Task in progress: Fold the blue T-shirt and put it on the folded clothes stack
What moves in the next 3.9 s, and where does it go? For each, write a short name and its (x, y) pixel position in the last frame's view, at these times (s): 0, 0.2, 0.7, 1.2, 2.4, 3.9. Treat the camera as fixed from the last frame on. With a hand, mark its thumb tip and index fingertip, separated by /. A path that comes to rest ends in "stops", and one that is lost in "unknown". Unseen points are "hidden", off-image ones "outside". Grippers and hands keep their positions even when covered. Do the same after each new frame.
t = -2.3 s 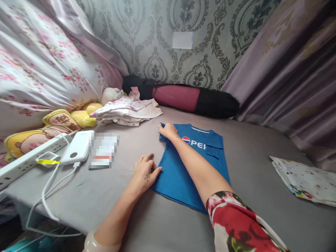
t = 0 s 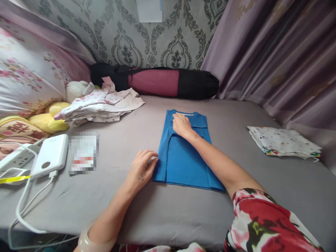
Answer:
left hand: (157, 159)/(160, 159) (164, 166)/(166, 157) (164, 169)/(170, 161) (163, 167)/(169, 163) (166, 119)/(172, 115) (184, 125)/(176, 117)
right hand: (174, 121)/(172, 118) (161, 126)/(164, 120) (162, 117)/(166, 112) (176, 112)/(175, 108) (175, 123)/(170, 122) (190, 122)/(195, 118)

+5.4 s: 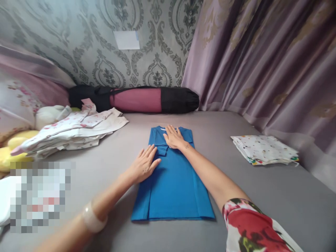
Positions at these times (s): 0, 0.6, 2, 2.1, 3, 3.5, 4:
left hand: (159, 160)/(157, 148) (155, 172)/(153, 158) (155, 174)/(156, 159) (157, 176)/(157, 161) (152, 188)/(152, 172) (153, 212)/(150, 203) (148, 221)/(148, 217)
right hand: (165, 134)/(167, 128) (155, 133)/(158, 126) (168, 144)/(171, 135) (173, 149)/(176, 140) (191, 176)/(193, 162) (192, 214)/(194, 191) (196, 222)/(194, 211)

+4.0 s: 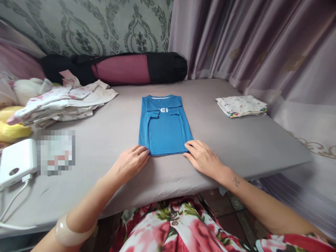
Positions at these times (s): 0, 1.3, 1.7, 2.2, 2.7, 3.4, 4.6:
blue T-shirt: (164, 126) (163, 119) stops
left hand: (150, 157)/(149, 157) (143, 136)/(143, 134) (144, 134)/(143, 134) (141, 135)/(139, 128) (164, 148)/(162, 135) (156, 141)/(155, 131) (150, 135)/(147, 127)
right hand: (185, 154)/(184, 149) (189, 135)/(185, 132) (188, 131)/(186, 129) (189, 131)/(186, 125) (167, 148)/(162, 137) (172, 144)/(167, 134) (182, 131)/(183, 122)

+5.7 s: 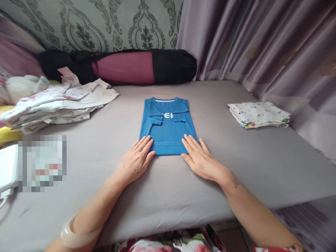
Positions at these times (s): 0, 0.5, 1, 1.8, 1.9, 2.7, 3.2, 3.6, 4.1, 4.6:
left hand: (154, 153)/(153, 140) (147, 148)/(149, 140) (155, 156)/(153, 149) (153, 151)/(155, 149) (154, 151)/(155, 149) (137, 156)/(151, 148) (139, 145)/(140, 145) (144, 116)/(145, 120) (146, 109)/(146, 110) (147, 108)/(146, 110)
right hand: (182, 154)/(181, 139) (187, 147)/(188, 132) (187, 148)/(182, 138) (186, 151)/(178, 147) (192, 149)/(179, 145) (204, 151)/(187, 143) (200, 145)/(194, 146) (189, 119)/(189, 123) (188, 109)/(188, 111) (188, 109)/(189, 110)

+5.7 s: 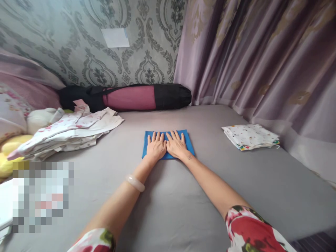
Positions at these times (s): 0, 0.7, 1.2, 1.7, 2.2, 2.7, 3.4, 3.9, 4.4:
left hand: (165, 141)/(163, 134) (162, 138)/(154, 132) (156, 140)/(152, 133) (155, 139)/(150, 133) (161, 140)/(154, 133) (163, 140)/(156, 133) (168, 145)/(162, 138) (157, 143)/(155, 136) (157, 139)/(156, 141)
right hand: (168, 142)/(166, 133) (171, 138)/(177, 131) (178, 139)/(181, 132) (181, 139)/(185, 132) (176, 139)/(180, 132) (175, 139)/(179, 131) (171, 144)/(174, 136) (160, 139)/(161, 132) (160, 140)/(161, 133)

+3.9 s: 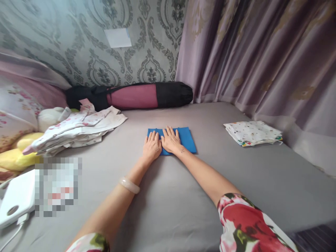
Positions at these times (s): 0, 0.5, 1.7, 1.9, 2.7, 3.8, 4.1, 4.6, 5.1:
left hand: (160, 140)/(158, 134) (160, 136)/(159, 138) (154, 141)/(152, 135) (152, 143)/(151, 137) (148, 142)/(149, 138) (139, 143)/(141, 137) (141, 143)/(143, 136) (154, 146)/(156, 140) (155, 144)/(157, 141)
right hand: (162, 136)/(164, 129) (162, 137)/(163, 130) (173, 136)/(175, 129) (177, 133)/(180, 127) (166, 146)/(168, 136) (145, 138)/(147, 131) (146, 136)/(148, 130) (156, 132)/(161, 128) (169, 132)/(175, 127)

